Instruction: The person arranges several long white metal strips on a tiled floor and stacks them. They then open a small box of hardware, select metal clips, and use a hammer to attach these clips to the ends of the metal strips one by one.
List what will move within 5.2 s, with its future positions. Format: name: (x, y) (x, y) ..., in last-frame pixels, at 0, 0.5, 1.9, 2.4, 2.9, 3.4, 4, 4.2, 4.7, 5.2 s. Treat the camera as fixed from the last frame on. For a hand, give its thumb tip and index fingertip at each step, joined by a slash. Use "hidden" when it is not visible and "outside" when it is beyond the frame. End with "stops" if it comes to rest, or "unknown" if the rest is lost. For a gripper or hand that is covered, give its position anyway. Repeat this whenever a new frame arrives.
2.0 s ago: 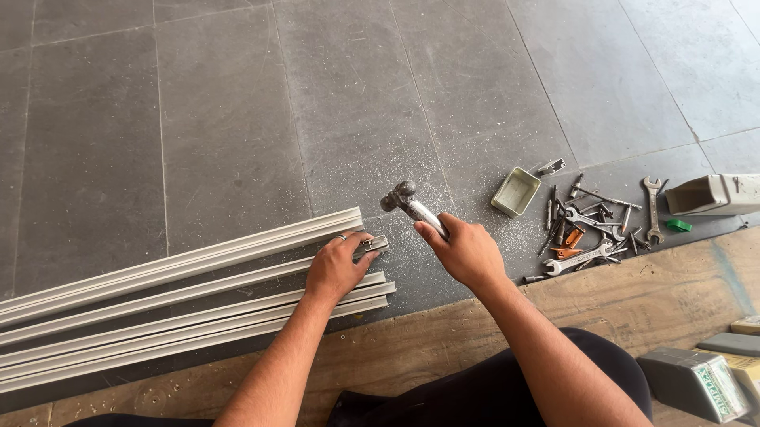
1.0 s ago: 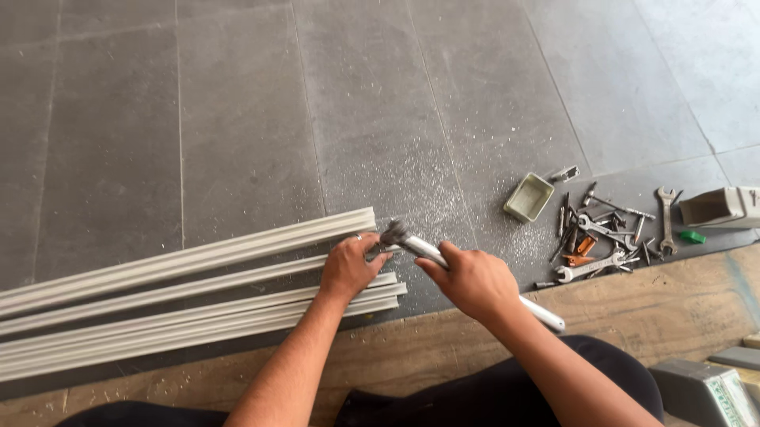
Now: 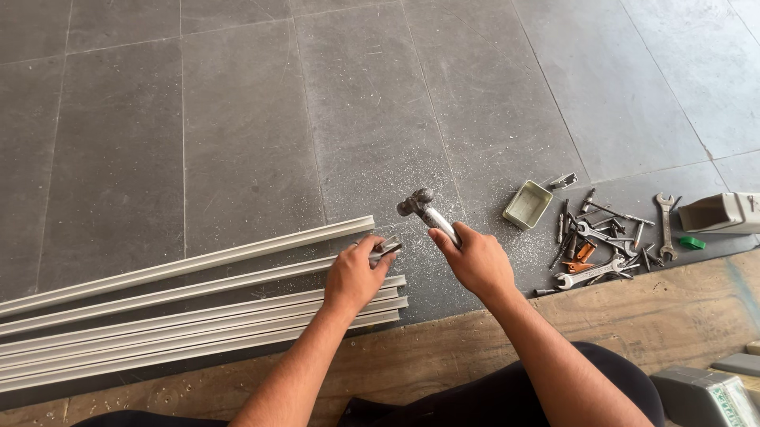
ball-peen hammer: (451, 235) (452, 236) (455, 247) (456, 248) (456, 237) (456, 237) (458, 241) (456, 241) (438, 251) (485, 247)
long white metal strip: (192, 289) (204, 289) (205, 286) (194, 287) (205, 302) stops
long white metal strip: (188, 264) (188, 264) (188, 264) (188, 264) (194, 260) (201, 263) (207, 264) (206, 265) (198, 265) (187, 265)
small brownish metal piece: (384, 250) (385, 251) (385, 249) (381, 251) (359, 226) (361, 224) (362, 225) (361, 225) (363, 226) (378, 211)
left hand: (391, 255)/(380, 243) (389, 260)/(384, 242) (390, 259)/(387, 245) (385, 254)/(377, 241) (369, 236)/(359, 220) (365, 233)/(362, 219) (367, 235)/(364, 220) (367, 236)/(364, 220) (374, 234)/(370, 221) (381, 224)/(375, 211)
right hand: (431, 232)/(453, 253) (432, 233)/(454, 254) (429, 243)/(449, 257) (428, 245)/(453, 258) (434, 233)/(455, 256) (434, 234)/(454, 255) (435, 236)/(455, 255) (432, 236)/(454, 255) (393, 236)/(419, 241) (458, 230)/(478, 235)

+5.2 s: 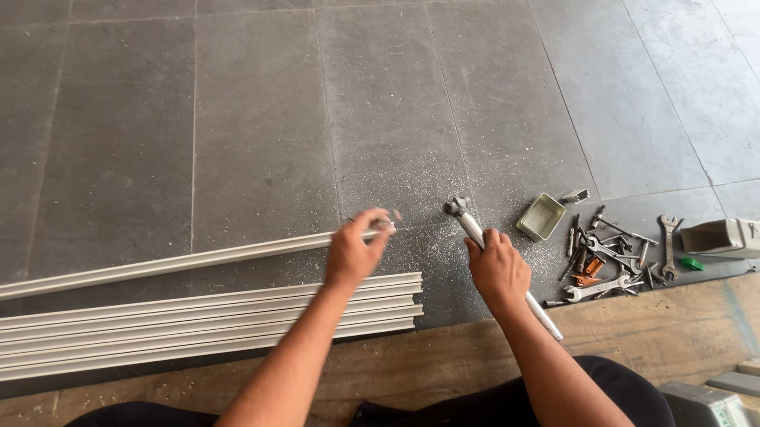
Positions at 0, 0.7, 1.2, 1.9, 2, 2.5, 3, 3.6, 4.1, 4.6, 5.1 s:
ball-peen hammer: (495, 259) (486, 274) stops
long white metal strip: (209, 306) (209, 306) (209, 306) (209, 306) (209, 306) (209, 306) (209, 306) (171, 295) (207, 291) (199, 301) (194, 303)
long white metal strip: (209, 298) (209, 298) (209, 298) (209, 298) (209, 298) (209, 298) (209, 298) (171, 284) (206, 281) (198, 290) (194, 293)
long white metal strip: (197, 259) (184, 266) (171, 272) (162, 276) (162, 276) (162, 276) (162, 276) (168, 275) (206, 272) (198, 281) (193, 284)
bunch of three white metal strips: (210, 329) (210, 329) (170, 318) (156, 340) (156, 342) (170, 363) (163, 355) (184, 353) (184, 353) (184, 353) (184, 342)
small brownish metal piece: (395, 216) (429, 247) (454, 270) stops
left hand: (393, 229)/(388, 215) (327, 243)/(313, 227) (349, 305)/(330, 235) (357, 325)/(352, 263) (355, 323)/(344, 265) (348, 326)/(342, 302) (340, 341)/(344, 283) (340, 286)/(318, 231) (330, 272)/(315, 262) (343, 288)/(326, 247) (337, 337)/(345, 248)
right hand: (468, 239)/(486, 246) (406, 300)/(414, 258) (385, 305)/(395, 256) (394, 312)/(411, 280) (395, 314)/(413, 280) (381, 323)/(360, 294) (398, 323)/(374, 284) (394, 272)/(394, 232) (392, 279)/(373, 246) (395, 282)/(376, 239) (427, 234)/(419, 225)

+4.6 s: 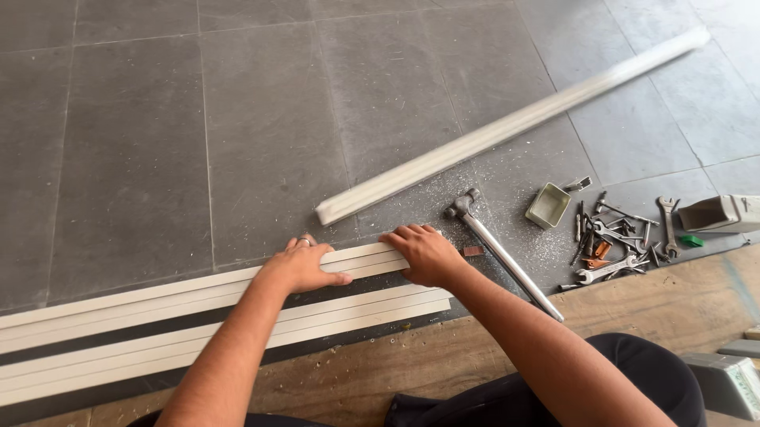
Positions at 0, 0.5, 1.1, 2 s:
bunch of three white metal strips: (223, 339) (211, 335) (207, 330) (207, 320)
small brownish metal piece: (473, 251) (473, 251) (473, 251) (429, 285)
left hand: (352, 282)/(331, 246) (349, 331)/(351, 244) (348, 328)/(348, 251) (404, 303)/(399, 255)
right hand: (401, 274)/(381, 234) (430, 225)/(420, 219) (425, 247)/(414, 234) (432, 278)/(430, 266)

